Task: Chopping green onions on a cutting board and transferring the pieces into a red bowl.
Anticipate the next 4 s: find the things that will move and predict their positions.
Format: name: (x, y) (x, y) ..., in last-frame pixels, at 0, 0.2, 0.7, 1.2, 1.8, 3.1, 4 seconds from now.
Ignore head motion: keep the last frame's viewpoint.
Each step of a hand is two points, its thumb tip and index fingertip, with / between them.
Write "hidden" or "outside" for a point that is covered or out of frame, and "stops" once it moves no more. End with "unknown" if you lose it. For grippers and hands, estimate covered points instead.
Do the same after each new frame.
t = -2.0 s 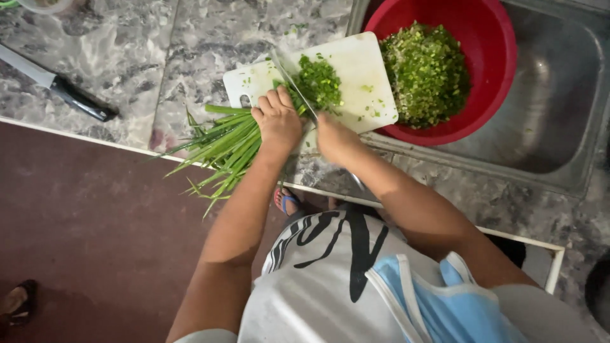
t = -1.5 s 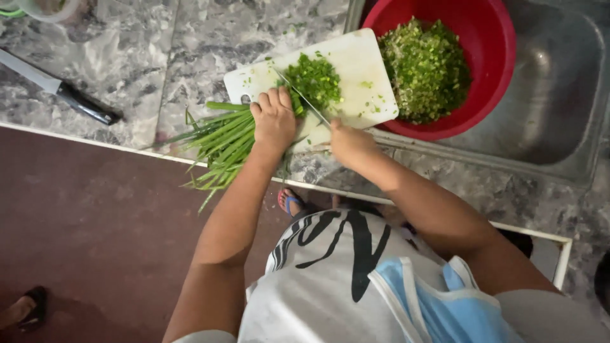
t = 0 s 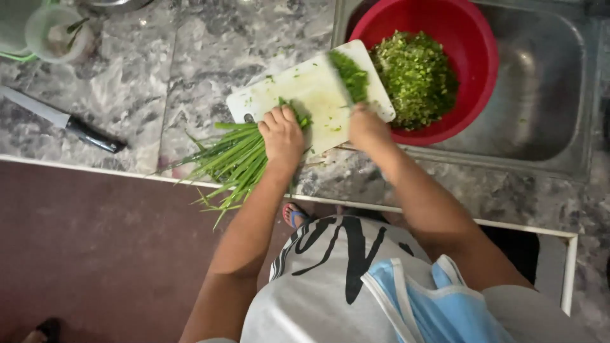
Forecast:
large kitchen knife with silver handle: (348, 97) (402, 87) (389, 104) (332, 103) (325, 102) (327, 109) (328, 109)
bunch of green onions: (248, 149) (249, 148) (256, 117) (254, 114) (251, 122) (252, 126) (249, 138)
left hand: (290, 120)/(285, 108) (290, 121)/(286, 107) (302, 90)/(300, 75) (316, 121)/(281, 66) (311, 120)/(290, 87) (308, 126)/(292, 99) (289, 111)/(283, 104)
right hand: (358, 125)/(359, 114) (405, 109)/(410, 102) (390, 124)/(397, 115) (343, 129)/(343, 113) (343, 133)/(347, 125) (350, 134)/(352, 129) (350, 131)/(347, 123)

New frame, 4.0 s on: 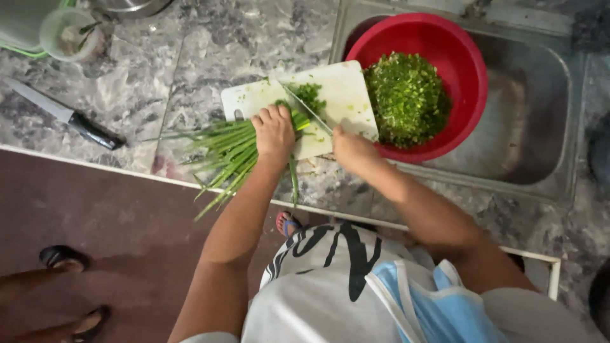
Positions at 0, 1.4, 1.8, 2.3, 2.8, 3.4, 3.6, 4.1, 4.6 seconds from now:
large kitchen knife with silver handle: (321, 121) (301, 123) (309, 136) (347, 107) (369, 99) (312, 111) (313, 116) (309, 123) (315, 131)
bunch of green onions: (244, 143) (244, 148) (244, 150) (245, 152) (239, 110) (251, 129) (251, 131) stops
white plastic cutting board: (300, 114) (300, 114) (300, 114) (300, 114) (300, 111) (304, 129) stops
left hand: (285, 120)/(279, 113) (283, 120)/(280, 117) (282, 122)/(279, 119) (281, 124)/(279, 122) (278, 83)/(275, 72) (291, 116)/(292, 99) (286, 120)/(287, 104) (293, 121)/(285, 103) (291, 123)/(288, 107)
right hand: (341, 143)/(340, 135) (318, 154)/(318, 146) (323, 155)/(325, 150) (354, 135)/(356, 128) (365, 118)/(374, 117) (319, 137)/(324, 131) (321, 138)/(326, 137) (325, 148)/(325, 147) (329, 156)/(329, 152)

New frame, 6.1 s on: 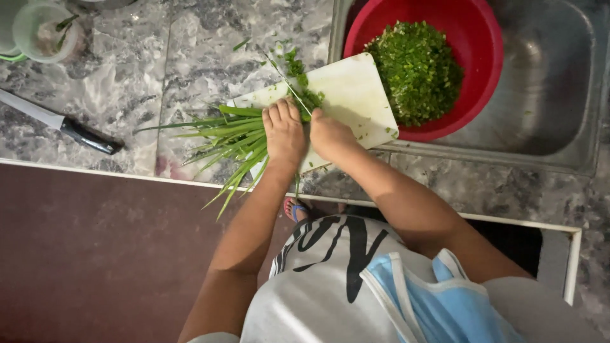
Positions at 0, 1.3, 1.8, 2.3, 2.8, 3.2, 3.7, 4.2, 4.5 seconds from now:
large kitchen knife with silver handle: (303, 105) (305, 84) (383, 100) (406, 115) (397, 116) (376, 102) (346, 109) (343, 115) (342, 113)
bunch of green onions: (252, 133) (250, 140) (253, 149) (255, 114) (267, 106) (276, 105) (275, 114) stops
white plastic cutting board: (314, 118) (314, 118) (314, 118) (326, 108) (318, 104) (296, 109) stops
left hand: (294, 120)/(288, 100) (294, 132)/(290, 112) (294, 139)/(295, 119) (299, 105)/(298, 86) (311, 94)/(310, 76) (320, 94)/(318, 76) (318, 97)/(314, 81) (316, 96)/(311, 81) (315, 99)/(309, 81)
right hand: (317, 124)/(316, 123) (312, 106)/(319, 91) (378, 126)/(389, 119) (400, 137)/(407, 136) (398, 133)/(401, 128) (373, 129)/(374, 118) (351, 137)/(355, 130) (352, 141)/(351, 138) (352, 141)/(349, 133)

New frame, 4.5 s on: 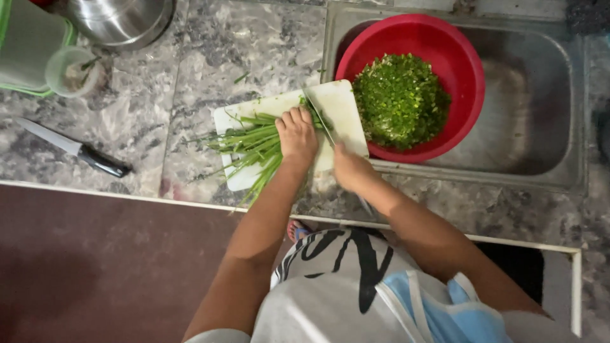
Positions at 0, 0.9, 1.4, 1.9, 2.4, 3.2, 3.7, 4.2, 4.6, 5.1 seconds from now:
large kitchen knife with silver handle: (330, 136) (317, 126) (314, 124) (320, 134) (310, 127) (321, 137) (311, 137) (323, 139) (317, 133) (305, 126)
bunch of green onions: (267, 141) (265, 145) (263, 143) (257, 145) stops
left hand: (306, 124)/(301, 108) (305, 126)/(300, 112) (303, 125)/(298, 113) (299, 136)/(297, 125) (300, 134)/(298, 125) (310, 148)/(290, 120) (303, 142)/(292, 121) (303, 141)/(293, 123) (296, 138)/(291, 123) (296, 138)/(291, 128)
right hand: (339, 161)/(338, 154) (328, 151)/(327, 148) (322, 140)/(323, 138) (335, 155)/(333, 151) (325, 147)/(324, 145) (332, 166)/(337, 157) (334, 158)/(334, 154) (344, 160)/(343, 156) (333, 154)/(334, 150) (323, 146)/(323, 142)

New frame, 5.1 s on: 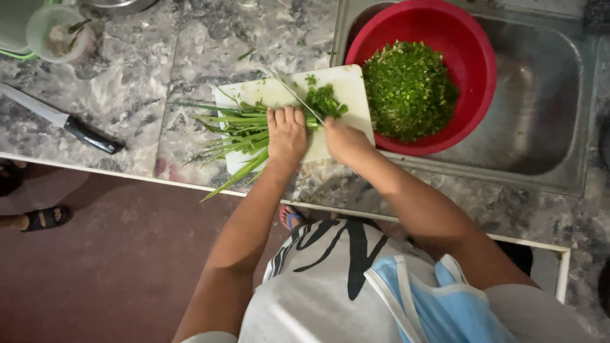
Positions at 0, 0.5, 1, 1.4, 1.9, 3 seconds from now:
large kitchen knife with silver handle: (314, 113) (323, 123) (326, 136) (319, 134) (329, 138) (310, 121)
bunch of green onions: (256, 131) (253, 136) (257, 142) (254, 142) (253, 147) (250, 155)
left hand: (302, 125)/(297, 114) (300, 127)/(293, 115) (295, 123)/(289, 108) (306, 131)/(287, 107) (292, 121)/(283, 106) (289, 128)/(286, 117)
right hand: (331, 136)/(330, 131) (338, 139)/(337, 135) (338, 169)/(339, 163) (338, 162)/(338, 159) (346, 164)/(344, 153) (327, 147)/(326, 137)

